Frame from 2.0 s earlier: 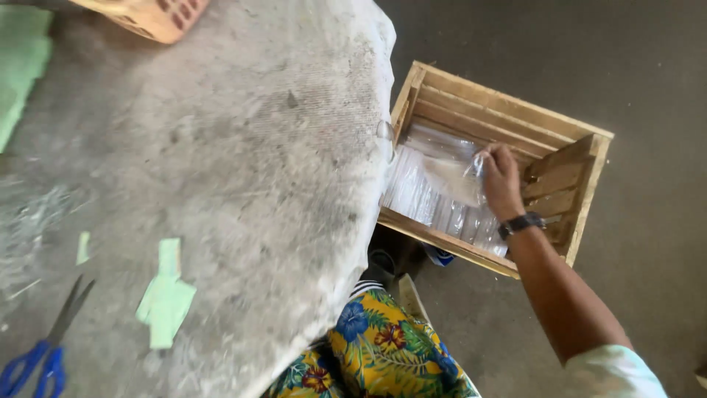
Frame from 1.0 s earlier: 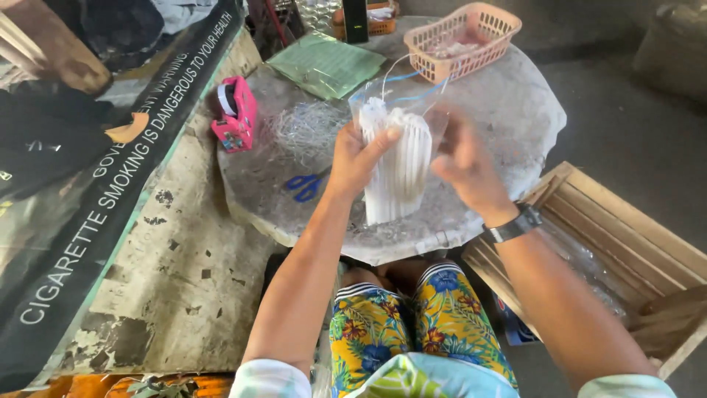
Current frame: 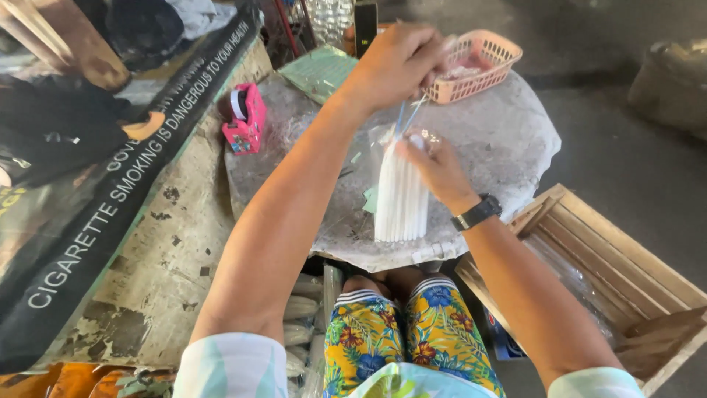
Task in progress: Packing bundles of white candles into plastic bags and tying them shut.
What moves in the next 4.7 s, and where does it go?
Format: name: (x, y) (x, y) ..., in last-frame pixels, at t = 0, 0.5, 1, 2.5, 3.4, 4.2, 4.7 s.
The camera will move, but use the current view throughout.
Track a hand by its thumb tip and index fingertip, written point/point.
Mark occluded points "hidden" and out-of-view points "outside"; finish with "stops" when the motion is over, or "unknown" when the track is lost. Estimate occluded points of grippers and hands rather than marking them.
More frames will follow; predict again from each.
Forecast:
clear bag of white candles: (402, 188) (475, 165) (421, 171) (431, 179) (429, 181) (426, 189) (433, 191)
small green paper label: hidden (377, 191) (362, 177) (450, 110) (425, 225) stops
left hand: (448, 34)/(436, 68) (379, 201)/(359, 198) (357, 180)/(350, 179) (446, 103)/(444, 105) (443, 103)/(437, 101) (449, 71)/(446, 49) (444, 138)/(433, 129)
right hand: (403, 140)/(397, 142) (511, 116)/(492, 124) (442, 125)/(427, 141) (468, 124)/(434, 115) (433, 141)/(434, 142) (451, 110)/(437, 122) (446, 80)/(433, 97)

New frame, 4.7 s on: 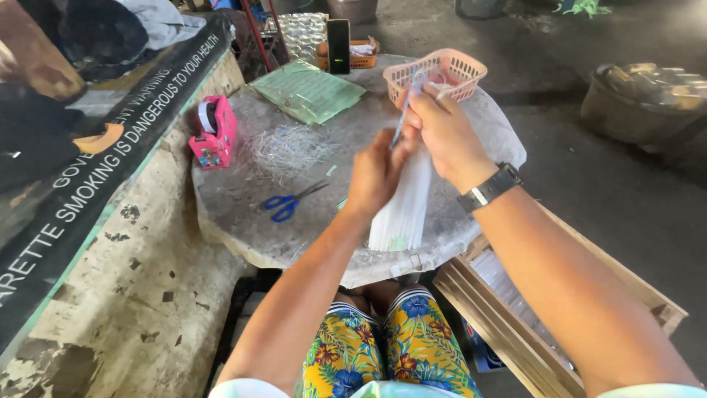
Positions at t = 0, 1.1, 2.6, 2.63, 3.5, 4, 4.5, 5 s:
clear bag of white candles: (404, 202) (390, 204) (398, 203) (398, 203) (399, 208) (402, 206) (398, 191) (401, 196)
small green paper label: (398, 242) (394, 242) (398, 246) (398, 246) (397, 247) (396, 243) (401, 237) (408, 230)
left hand: (413, 150)/(402, 141) (426, 148)/(406, 147) (422, 148)/(410, 143) (421, 146)/(409, 143) (414, 140)/(400, 138) (365, 118)/(354, 118) (279, 173)/(267, 181) (262, 147)/(265, 147)
right hand: (412, 92)/(400, 109) (395, 196)/(388, 166) (402, 173)/(411, 152) (415, 169)/(413, 150) (396, 166)/(410, 172) (409, 154)/(408, 163) (414, 152)/(407, 166) (415, 160)/(407, 174)

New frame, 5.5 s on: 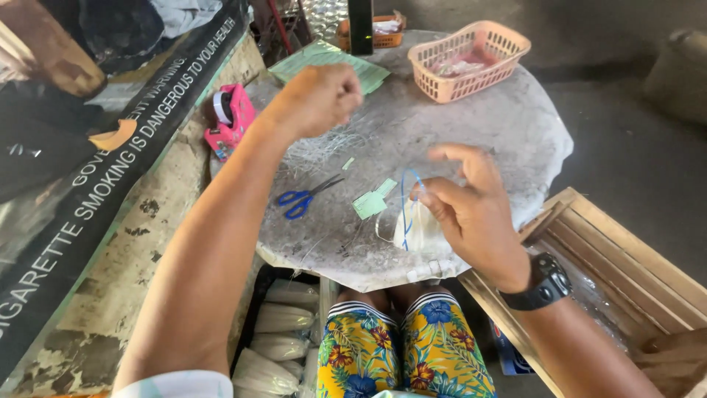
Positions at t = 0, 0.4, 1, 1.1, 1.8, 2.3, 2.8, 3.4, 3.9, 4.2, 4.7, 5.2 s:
clear bag of white candles: (420, 224) (425, 228) (429, 211) (430, 208) (276, 188) (494, 351) (379, 236) (412, 227) (419, 230) (413, 243) (410, 229) (413, 236)
small green paper label: (426, 248) (429, 261) (425, 253) (424, 252) (463, 328) outside (368, 281) (404, 252) (409, 258) (412, 276) (406, 259) (404, 266)
thin tying string: (360, 111) (439, 170) (418, 151) (414, 148) (397, 174) (401, 211) (389, 168) (427, 201) (404, 188) (402, 179) (402, 180) (406, 171)
left hand: (357, 97)/(355, 104) (435, 153)/(434, 148) (386, 153)/(383, 157) (381, 152)/(379, 156) (438, 208)/(463, 201) (339, 206)/(361, 216) (340, 160)/(347, 164) (426, 209)/(422, 198) (424, 212)/(413, 220) (429, 216)/(413, 223) (419, 210)/(409, 218) (420, 210)/(414, 214)
right hand: (422, 196)/(419, 196) (425, 189)/(421, 195) (443, 144)/(434, 144) (448, 137)/(439, 139) (287, 52)/(306, 98) (438, 176)/(462, 223) (400, 140)/(400, 154) (405, 164)/(394, 174) (399, 162)/(411, 180) (392, 151)/(416, 171) (417, 158)/(409, 157) (418, 179)/(393, 178)

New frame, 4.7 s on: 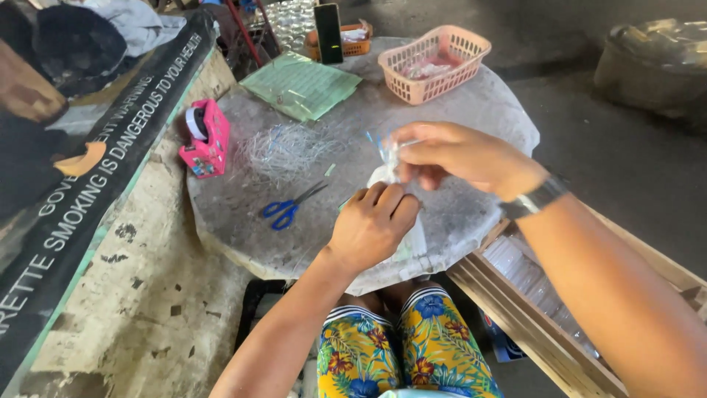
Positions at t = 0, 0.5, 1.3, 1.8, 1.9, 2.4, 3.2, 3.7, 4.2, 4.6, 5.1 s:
thin tying string: (391, 177) (394, 168) (399, 154) (399, 160) (405, 152) (411, 156) (420, 160) (417, 147) (428, 179) (445, 200) (434, 213)
left hand: (410, 204)/(401, 213) (412, 204)/(406, 209) (397, 160)/(386, 146) (394, 170)/(388, 158) (405, 162)/(401, 154) (429, 170)/(425, 165) (418, 157)/(412, 158) (410, 140)/(415, 149) (408, 159)/(406, 160) (422, 170)/(418, 170) (408, 167)/(400, 170)
right hand: (404, 154)/(396, 154) (407, 174)/(383, 175) (406, 157)/(395, 161) (408, 158)/(395, 163) (408, 160)/(399, 167) (414, 167)/(412, 164) (430, 151)/(426, 152) (426, 157)/(425, 154) (450, 194)/(455, 205) (476, 218)/(476, 231) (450, 295)/(459, 302)

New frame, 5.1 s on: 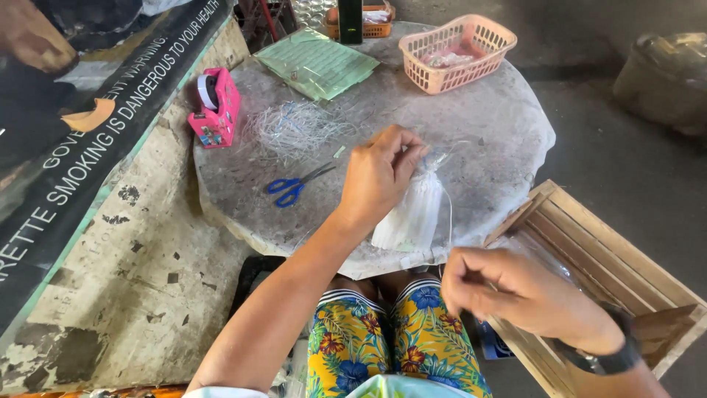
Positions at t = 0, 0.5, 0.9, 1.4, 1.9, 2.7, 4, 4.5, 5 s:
thin tying string: (446, 197) (429, 175) (449, 177) (437, 175) (434, 171) (432, 157) (437, 141) (444, 147) (448, 138)
left hand: (424, 148)/(415, 151) (425, 162)/(419, 164) (403, 137)/(390, 126) (430, 148)/(427, 154) (416, 143)/(411, 158) (428, 143)/(420, 151) (440, 126)/(423, 126) (440, 137)/(436, 140) (440, 126)/(443, 138)
right hand: (454, 279)/(463, 287) (442, 195)/(431, 192) (446, 170)/(440, 173) (439, 171)/(431, 170) (441, 168)/(430, 167) (450, 135)/(438, 155) (445, 133)/(439, 145) (458, 131)/(454, 139) (464, 140)/(466, 135)

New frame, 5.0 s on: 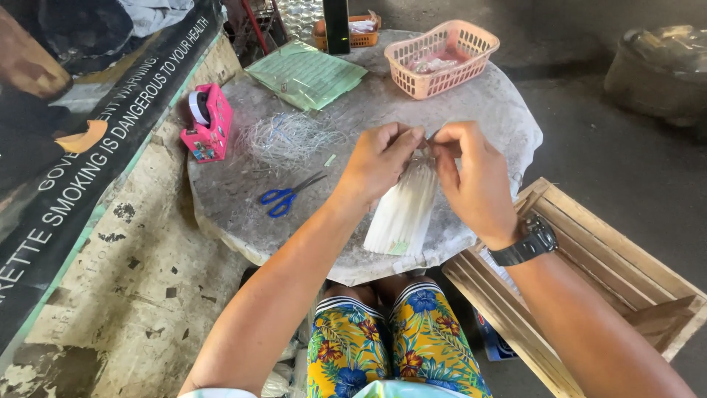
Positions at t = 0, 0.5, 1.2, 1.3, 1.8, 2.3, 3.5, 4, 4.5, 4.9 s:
clear bag of white candles: (403, 208) (401, 207) (395, 199) (320, 208) (215, 356) (294, 385) hidden hidden hidden hidden
small green paper label: (399, 248) (399, 246) (393, 246) (337, 263) (243, 344) hidden hidden hidden hidden hidden
thin tying string: (426, 144) (427, 146) (350, 165) (336, 168) hidden hidden hidden hidden hidden hidden
clear bag of white candles: hidden hidden hidden hidden hidden hidden (509, 275) (516, 272) (547, 214) (412, 205)
left hand: (419, 132)/(423, 143) (404, 139)/(406, 152) (395, 223)/(378, 189) (330, 228)/(311, 190) (197, 345)/(194, 357) (320, 347)/(326, 356) (347, 334)/(346, 340) unknown
right hand: (441, 146)/(442, 140) (455, 148)/(454, 155) (458, 240)/(458, 217) (461, 304)/(456, 295) outside/(462, 391) outside/(438, 379) (513, 287)/(520, 294) (535, 275)/(522, 277) (623, 215)/(607, 211) (490, 174)/(470, 172)

